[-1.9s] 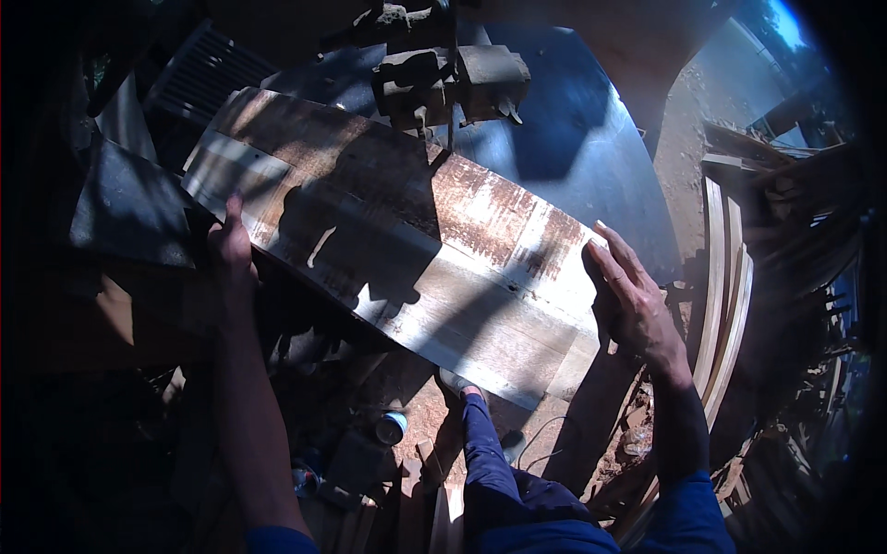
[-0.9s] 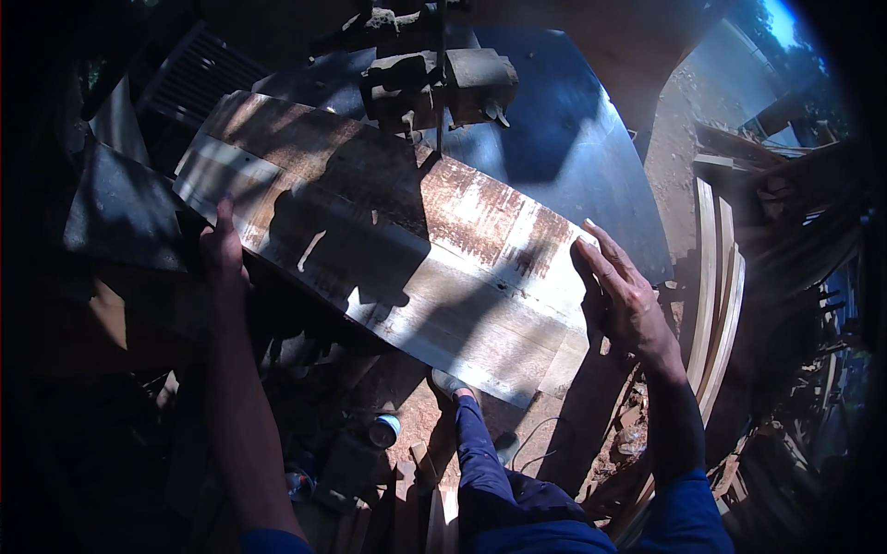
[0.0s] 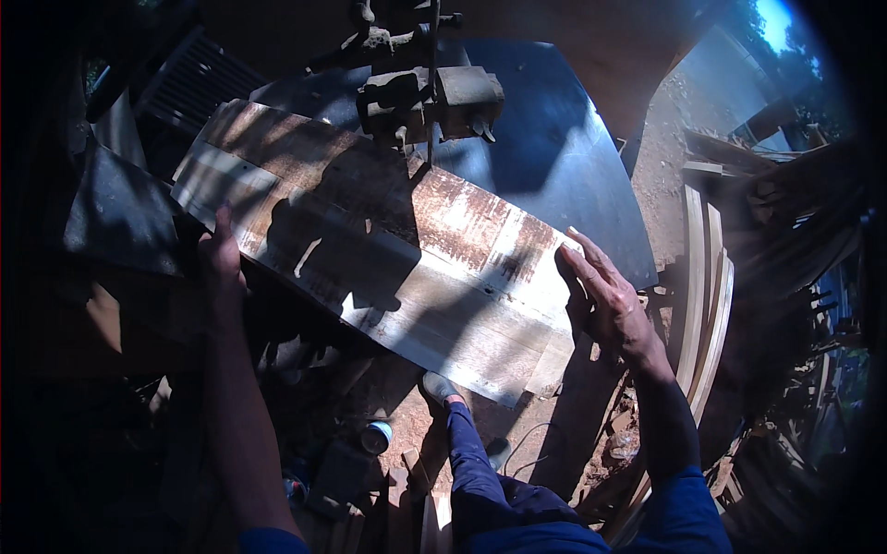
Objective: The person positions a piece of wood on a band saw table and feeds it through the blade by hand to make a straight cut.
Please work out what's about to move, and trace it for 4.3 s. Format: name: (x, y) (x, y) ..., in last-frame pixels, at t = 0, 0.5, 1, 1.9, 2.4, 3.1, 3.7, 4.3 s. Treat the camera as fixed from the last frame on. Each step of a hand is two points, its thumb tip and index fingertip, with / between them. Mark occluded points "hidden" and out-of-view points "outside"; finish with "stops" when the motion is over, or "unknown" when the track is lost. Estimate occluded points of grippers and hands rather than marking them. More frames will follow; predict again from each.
wide weathered wooden board: (383, 252) (364, 253) (443, 343) (474, 367) (452, 361) (444, 333) (450, 306) (457, 294)
left hand: (223, 201)/(223, 225) (223, 224)/(221, 243) (248, 283)/(205, 255) (257, 307)/(250, 271) (255, 302)/(247, 276) (251, 263)/(254, 244) (250, 217)/(257, 209) (252, 214)/(261, 206)
right hand: (573, 299)/(565, 248) (577, 311)/(566, 272) (661, 379)/(665, 370) (674, 423)/(673, 408) (680, 432)/(656, 423) (682, 421)/(657, 413) (685, 405)/(660, 398) (682, 395)/(660, 388)

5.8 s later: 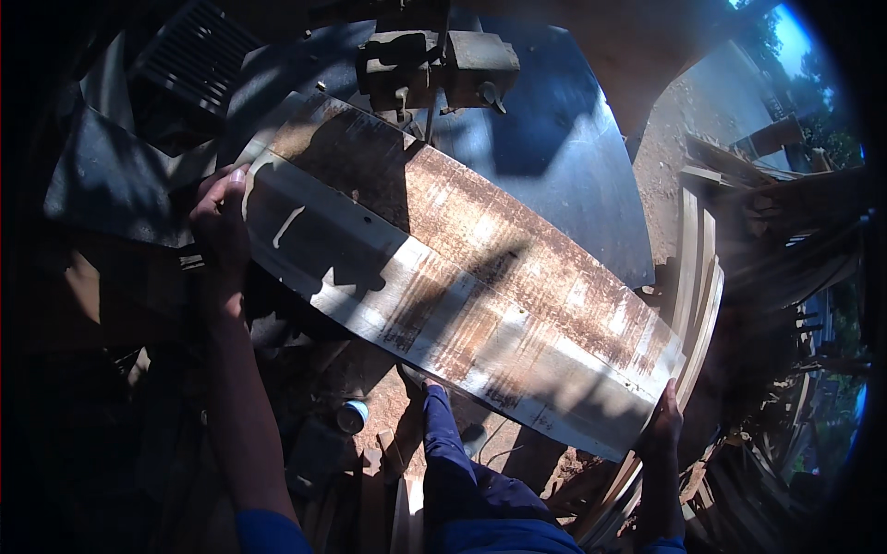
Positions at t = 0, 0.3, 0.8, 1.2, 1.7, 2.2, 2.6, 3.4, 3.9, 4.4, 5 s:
right hand: (672, 382)/(652, 370) (673, 382)/(654, 371) (675, 380)/(653, 369) (676, 378)/(654, 368) (675, 380)/(657, 367) (675, 372)/(652, 360) (674, 372)/(652, 358) (679, 367)/(656, 352) stops

